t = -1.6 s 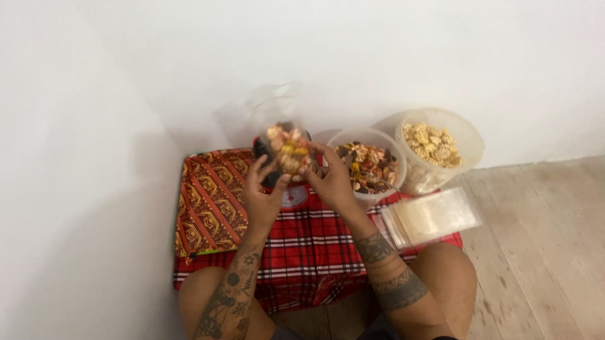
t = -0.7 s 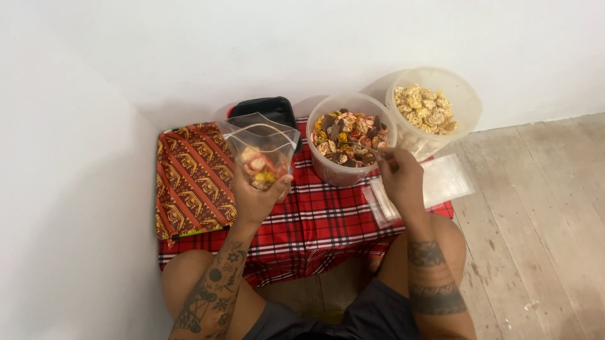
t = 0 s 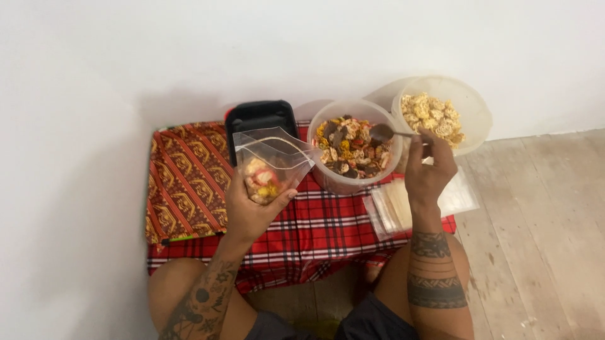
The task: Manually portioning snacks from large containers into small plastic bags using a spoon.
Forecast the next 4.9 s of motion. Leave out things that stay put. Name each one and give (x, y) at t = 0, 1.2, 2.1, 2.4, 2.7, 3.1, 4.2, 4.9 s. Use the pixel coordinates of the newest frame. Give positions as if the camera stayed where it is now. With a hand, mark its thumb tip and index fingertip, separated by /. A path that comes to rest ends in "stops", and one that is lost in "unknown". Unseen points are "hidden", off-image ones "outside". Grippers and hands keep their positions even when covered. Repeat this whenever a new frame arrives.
small clear zip bag of mixed snacks: (268, 169) (284, 170) (286, 169) (291, 175) (307, 192) (312, 195) (309, 189) (322, 211)
metal spoon: (401, 134) (371, 141) (371, 145) (379, 144) (383, 145) (376, 155) (364, 165) (345, 184)
left hand: (303, 190)/(267, 165) (306, 193)/(275, 167) (309, 193)/(275, 161) (312, 204)/(286, 170) (314, 217)/(297, 180) (313, 220)/(299, 189) (314, 208)/(302, 179) (331, 235)/(328, 206)
right hand: (414, 136)/(417, 128) (380, 145)/(375, 141) (380, 145)/(378, 143) (395, 142)/(391, 137) (405, 141)/(402, 136) (400, 149)/(397, 145) (382, 157)/(376, 162) (370, 170)/(362, 174)

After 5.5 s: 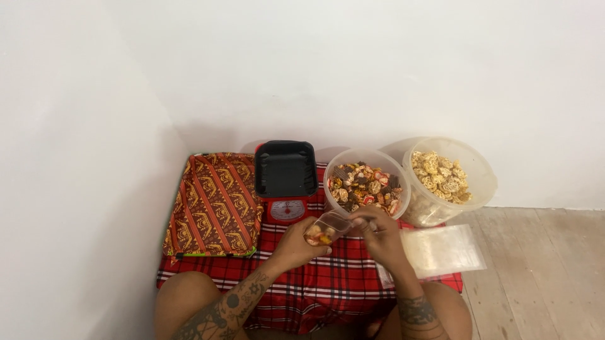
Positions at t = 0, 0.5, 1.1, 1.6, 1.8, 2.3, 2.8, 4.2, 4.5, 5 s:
small clear zip bag of mixed snacks: (326, 230) (327, 230) (323, 229) (323, 228) (322, 228) (326, 231) (322, 228) (313, 257) (306, 239) (304, 233)
metal spoon: (347, 225) (350, 224) (356, 218) (361, 216) (369, 212) (350, 225) (348, 221) (368, 212) stops
left hand: (327, 253)/(325, 229) (328, 249)/(325, 228) (327, 249)/(324, 227) (328, 248)/(322, 227) (329, 249)/(323, 227) (329, 250)/(324, 229) (325, 246)/(320, 225) (324, 235)/(326, 240) (321, 222)/(321, 224) (311, 217)/(314, 224)
right hand: (354, 220)/(348, 219) (367, 216)/(360, 214) (378, 214)/(374, 210) (389, 208)/(381, 208) (406, 207)/(396, 207) (379, 217)/(372, 220) (388, 208)/(377, 213) (380, 206)/(373, 209) (449, 196)/(439, 205) (377, 221)/(371, 214)

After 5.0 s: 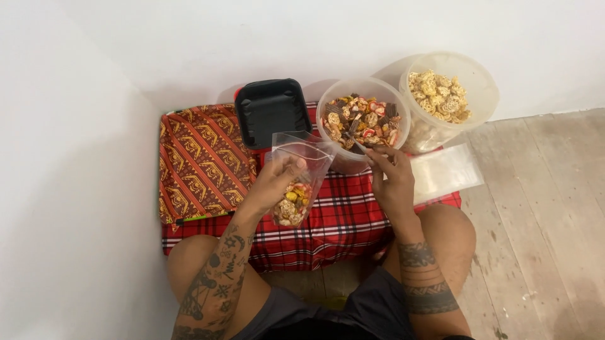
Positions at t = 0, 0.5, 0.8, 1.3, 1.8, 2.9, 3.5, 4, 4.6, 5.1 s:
small clear zip bag of mixed snacks: (297, 182) (302, 166) (295, 120) (267, 84) (271, 112) stops
left hand: (302, 165)/(307, 171) (290, 150)/(312, 154) (275, 164)/(271, 122) (278, 131)/(261, 119) (251, 133)/(240, 118) (233, 229)/(218, 213) (232, 233)/(218, 218) (242, 229)/(238, 211) (261, 229)/(246, 208) (261, 231)/(249, 209)
right hand: (372, 159)/(365, 152) (291, 196)/(318, 160) (271, 144)/(310, 107) (252, 108)/(284, 86) (292, 133)/(294, 98) (400, 187)/(398, 185) (392, 192)/(389, 188) (387, 194)/(383, 188) (374, 202)/(369, 196) (369, 204)/(365, 200)

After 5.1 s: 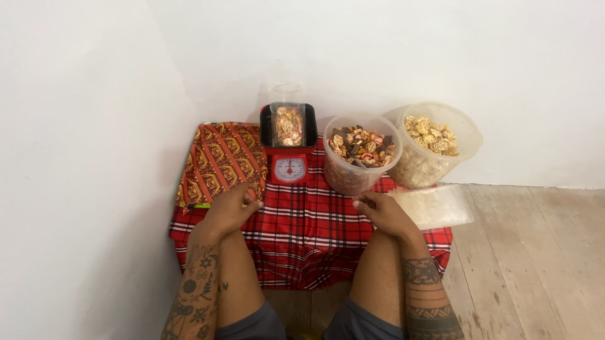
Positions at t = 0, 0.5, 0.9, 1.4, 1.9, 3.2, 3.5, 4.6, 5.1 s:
small clear zip bag of mixed snacks: (288, 120) (288, 120) (288, 120) (288, 120) (289, 116) (250, 138) (249, 146) (293, 156) (311, 169)
metal spoon: (357, 161) (357, 161) (357, 161) (357, 161) (357, 161) (357, 161) (357, 161) (364, 141) (377, 138)
left hand: (259, 207)/(253, 190) (259, 205)/(257, 193) (249, 204)/(257, 191) (262, 186)/(261, 172) (283, 124)/(274, 112) (272, 154)/(239, 112) (264, 152)/(244, 128) (309, 166)/(294, 140) (319, 184)/(304, 153)
right hand: (357, 206)/(355, 205) (353, 208)/(348, 203) (357, 206)/(353, 198) (353, 207)/(350, 201) (296, 132)/(308, 116) (396, 133)/(394, 127) (379, 164)/(371, 150) (379, 139)/(373, 138) (402, 135)/(398, 127)

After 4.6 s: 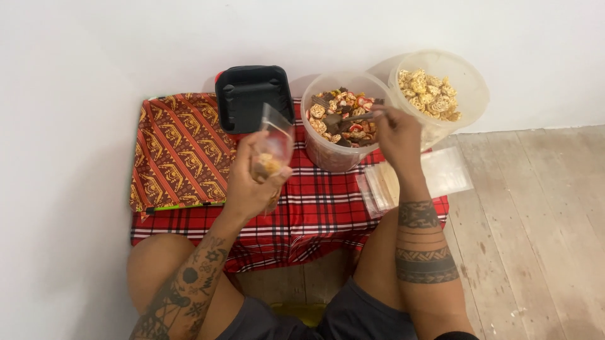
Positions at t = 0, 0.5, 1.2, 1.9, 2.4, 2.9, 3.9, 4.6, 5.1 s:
small clear zip bag of mixed snacks: (271, 153) (294, 162) (293, 167) (294, 171) (294, 168) (283, 176) (283, 199) stops
metal spoon: (355, 118) (370, 114) (371, 118) (355, 119) (375, 123) (313, 146) (329, 139) (329, 143) (334, 143)
left hand: (294, 170)/(270, 133) (306, 183)/(284, 145) (306, 189)/(283, 152) (299, 194)/(281, 163) (300, 190)/(278, 161) (306, 184)/(281, 154) (306, 187)/(304, 163) stops
right hand: (374, 116)/(367, 114) (403, 110)/(398, 99) (405, 112)/(400, 105) (371, 116)/(364, 112) (409, 110)/(401, 103) (335, 134)/(322, 129) (373, 115)/(361, 117) (372, 122)/(358, 127) (367, 121)/(354, 126)

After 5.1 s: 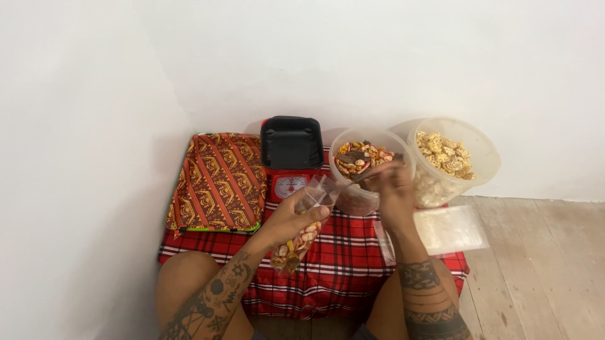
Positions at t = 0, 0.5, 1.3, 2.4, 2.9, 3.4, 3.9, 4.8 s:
small clear zip bag of mixed snacks: (303, 226) (302, 230) (301, 226) (313, 238) (308, 205) (311, 196) (324, 195) (316, 197)
metal spoon: (354, 180) (332, 191) (344, 181) (338, 190) (355, 180) (345, 177) (369, 170) (345, 181)
left hand: (327, 213)/(323, 198) (332, 216)/(325, 197) (333, 227)/(321, 200) (317, 246)/(333, 226) (318, 232)/(309, 200) (323, 218)/(312, 188) (339, 212)/(324, 191) (335, 210)/(319, 193)
right hand: (385, 165)/(373, 169) (359, 177)/(351, 178) (381, 166)/(367, 169) (356, 169)/(347, 175) (378, 163)/(364, 164) (367, 170)/(361, 166) (393, 163)/(384, 162) (364, 176)/(354, 175)

